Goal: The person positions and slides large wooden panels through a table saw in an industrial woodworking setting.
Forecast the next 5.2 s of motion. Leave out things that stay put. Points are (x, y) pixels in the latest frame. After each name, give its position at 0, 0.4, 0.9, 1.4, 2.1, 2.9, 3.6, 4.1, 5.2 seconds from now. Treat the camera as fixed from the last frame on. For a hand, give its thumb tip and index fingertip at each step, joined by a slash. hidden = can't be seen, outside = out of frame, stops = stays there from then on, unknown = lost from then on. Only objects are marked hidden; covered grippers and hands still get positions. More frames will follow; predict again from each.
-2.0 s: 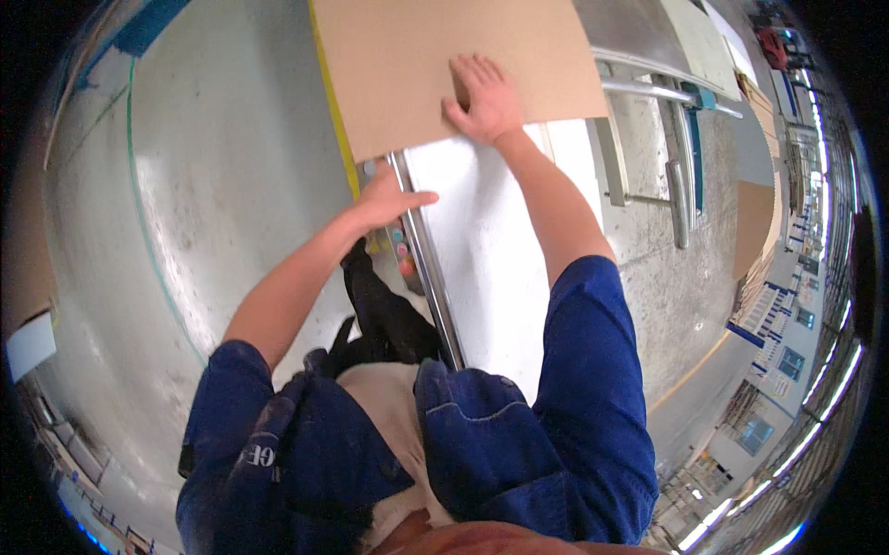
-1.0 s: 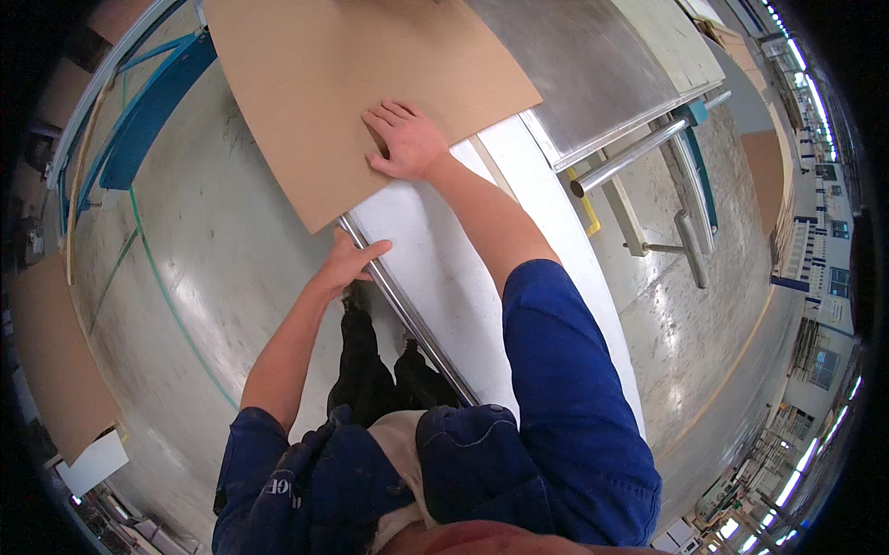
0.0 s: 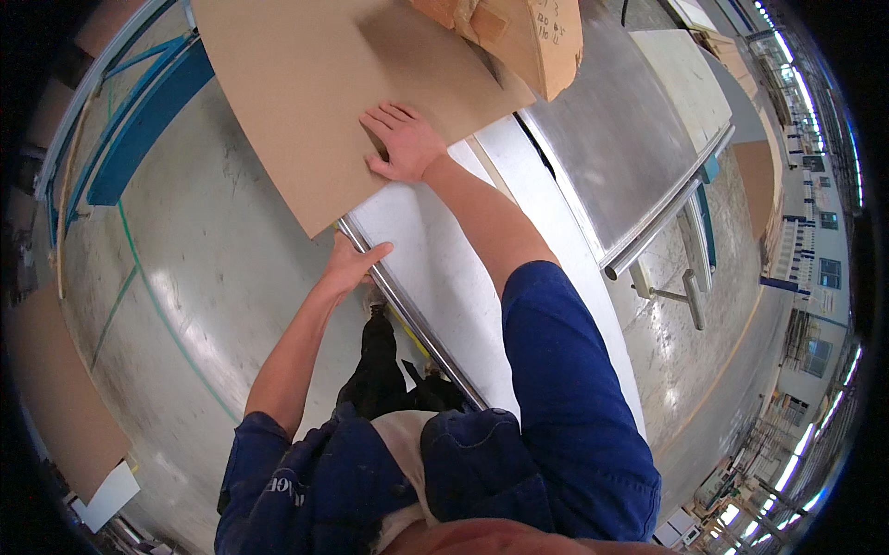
large brown fibreboard panel: (326, 76) (309, 62) (304, 30) (313, 44) (360, 106) (456, 268) (514, 326) (550, 411) (577, 372)
white sliding saw carriage with crosscut fence: (438, 257) (436, 237) (470, 204) (479, 220) (528, 282) (578, 371) (602, 418) (603, 463) (595, 449)
left hand: (390, 248)/(362, 227) (374, 223)/(354, 212) (293, 138)/(294, 145) (300, 171)/(306, 174) (369, 264)/(359, 274) (341, 443)/(333, 442) (349, 433)/(352, 434) (460, 416)/(441, 405) (522, 378)/(518, 372)
right hand: (371, 159)/(367, 117) (362, 137)/(360, 101) (391, 288)/(389, 232) (408, 298)/(399, 253) (466, 372)/(465, 344) (538, 451)/(553, 433) (560, 473)/(569, 470) (564, 453)/(582, 445) (576, 427)/(591, 420)

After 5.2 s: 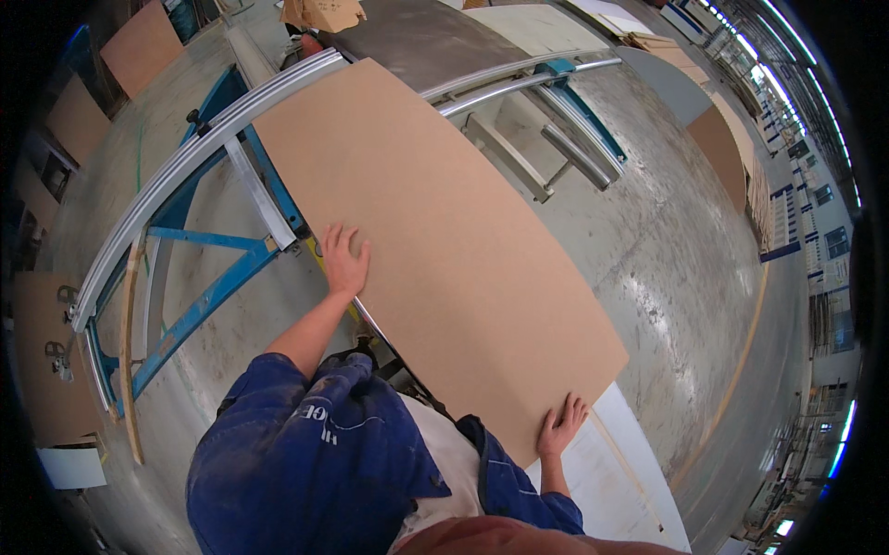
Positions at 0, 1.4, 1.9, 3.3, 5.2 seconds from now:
large brown fibreboard panel: (442, 243) (401, 189) (378, 175) (321, 139) (291, 97)
white sliding saw carriage with crosscut fence: (604, 444) (572, 355) (535, 341) (420, 275) (315, 175)
left hand: (365, 246)/(353, 230) (326, 183)/(317, 174) (323, 251)/(329, 257) (296, 196)/(308, 207) (255, 141)/(261, 144)
right hand: (552, 412)/(572, 395) (491, 359)/(499, 323) (450, 305)/(457, 265) (356, 196)/(363, 168) (286, 120)/(294, 107)

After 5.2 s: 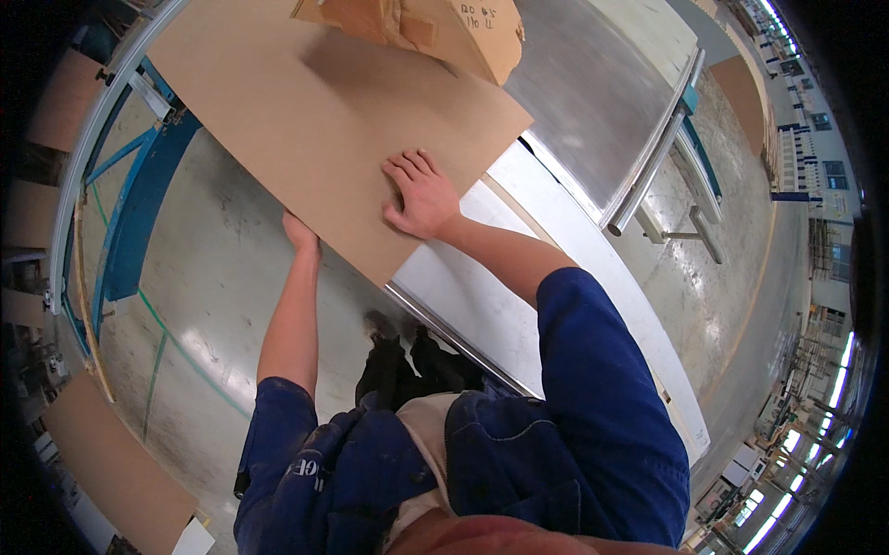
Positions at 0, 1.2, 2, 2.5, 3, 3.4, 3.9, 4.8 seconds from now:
large brown fibreboard panel: (347, 118) (272, 69) (282, 99) (338, 133) (422, 213) (481, 268) (539, 328) (591, 369)
white sliding saw carriage with crosscut fence: (465, 284) (452, 208) (485, 237) (515, 257) (606, 333) (642, 416) (660, 440) (666, 460)
left hand: (295, 200)/(300, 193) (240, 146)/(256, 151) (264, 180)/(282, 177) (319, 230)/(337, 229) (446, 348)/(446, 350) (332, 427)/(335, 426) (391, 456)/(394, 458) (517, 369)/(505, 356)
right hand: (390, 203)/(389, 165) (514, 343)/(543, 338) (573, 400)/(543, 407) (607, 429)/(576, 433) (585, 369)/(612, 361) (533, 389)/(561, 360) (568, 442)/(603, 414) (629, 439)/(643, 429)

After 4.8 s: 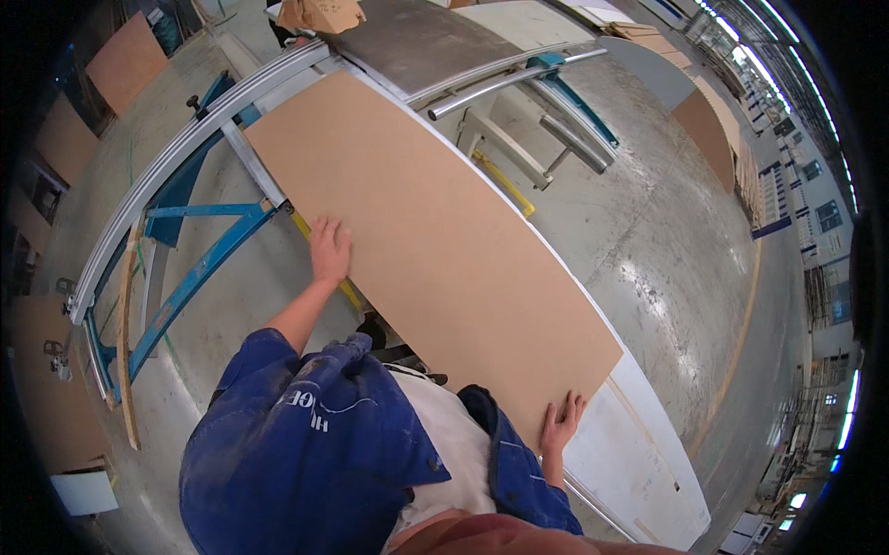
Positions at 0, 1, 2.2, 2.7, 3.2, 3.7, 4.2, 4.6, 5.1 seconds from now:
large brown fibreboard panel: (431, 243) (446, 195) (438, 204) (430, 189) (420, 187) (411, 171) (385, 150) (365, 134) (336, 119)
white sliding saw carriage with crosscut fence: (618, 423) (621, 411) (615, 397) (616, 355) (595, 329) (556, 305) (501, 284) (470, 252) (417, 233)
left hand: (345, 231)/(335, 219) (376, 183)/(365, 167) (323, 193)/(304, 204) (317, 187)/(301, 199) (301, 181)/(287, 194) (340, 238)/(343, 249) (339, 227)/(344, 238) (321, 201)/(324, 213) (297, 177)/(301, 190)
right hand: (551, 404)/(572, 389) (569, 368)/(586, 355) (555, 364)/(566, 339) (545, 344)/(547, 320) (528, 307)/(527, 283) (482, 258)/(478, 236) (433, 219)/(430, 202) (404, 190)/(402, 175) (370, 161)/(368, 149)

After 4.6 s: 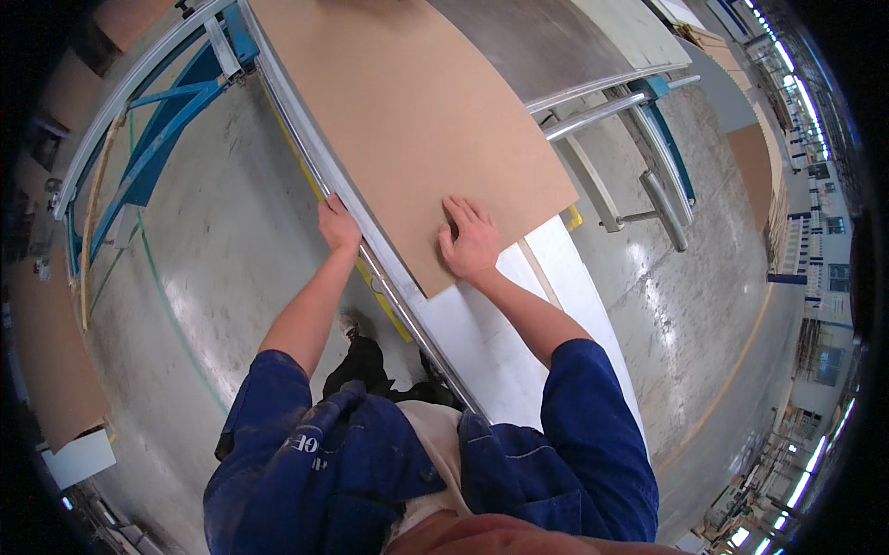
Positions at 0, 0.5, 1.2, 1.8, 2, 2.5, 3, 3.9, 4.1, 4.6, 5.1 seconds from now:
large brown fibreboard panel: (410, 118) (371, 72) (342, 32) (328, 16) (320, 12) outside (314, 1) (319, 15) (331, 28) (358, 61) (401, 130)
white sliding saw carriage with crosscut fence: (500, 319) (445, 275) (386, 194) (363, 149) (355, 136) (381, 97) (394, 112) (424, 149) (453, 185) (524, 285) (570, 360)
left hand: (330, 195)/(335, 203) (303, 145)/(309, 158) (279, 91)/(285, 104) (272, 72)/(279, 86) (270, 68)/(275, 82) (269, 59)/(274, 70) (274, 57)/(279, 73) (287, 79)/(296, 95) (298, 100)/(309, 115) (325, 189)/(328, 205) (331, 191)/(334, 205)
right hand: (446, 228)/(450, 201) (409, 164)/(411, 140) (363, 94)/(366, 77) (339, 65)/(345, 52) (333, 58)/(340, 46) (324, 50)/(331, 39) (302, 115)/(329, 84) (341, 173)/(370, 142) (363, 170)/(398, 147) (429, 240)/(467, 225) (480, 329)/(515, 314)

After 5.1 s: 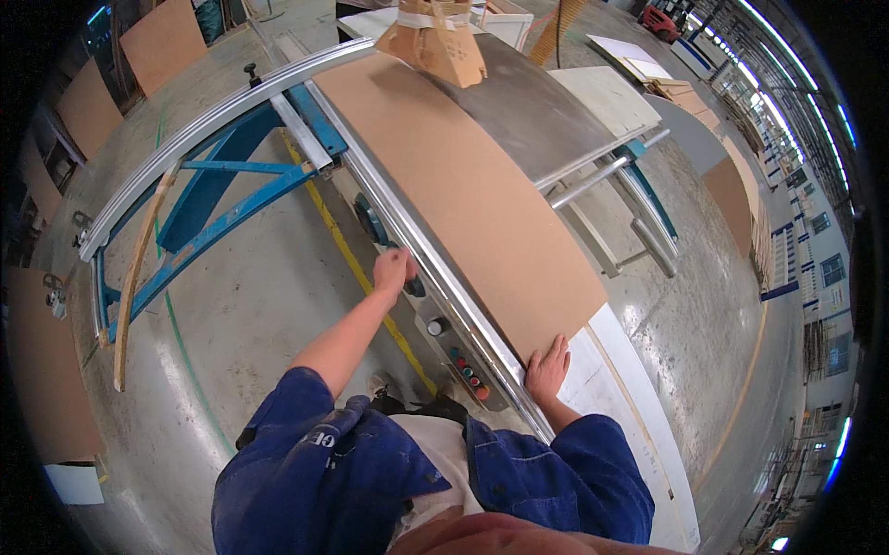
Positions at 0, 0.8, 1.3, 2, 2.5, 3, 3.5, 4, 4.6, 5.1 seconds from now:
large brown fibreboard panel: (461, 201) (519, 276) (533, 289) (549, 285) (554, 291) (540, 286) (528, 285) (531, 285) (534, 298) (552, 309)
white sliding saw carriage with crosscut fence: (604, 375) (616, 433) (637, 463) (634, 470) (634, 470) (634, 470) (633, 459) (640, 452) (633, 444) (625, 440)
left hand: (407, 250)/(408, 262) (493, 310)/(488, 317) (472, 267)/(442, 246) (498, 268)/(469, 244) (499, 261)/(467, 237) (451, 265)/(424, 255) (453, 267)/(436, 253) (439, 255)/(424, 241) (434, 252)/(418, 238) (464, 323)/(434, 323)
right hand: (535, 353)/(561, 337) (563, 425)/(588, 410) (594, 447)/(612, 438) (604, 445)/(619, 437) (604, 439)/(619, 430) (607, 436)/(623, 421) (606, 435)/(618, 420) (599, 428)/(606, 409) (594, 424)/(601, 405) (590, 415)/(596, 400)

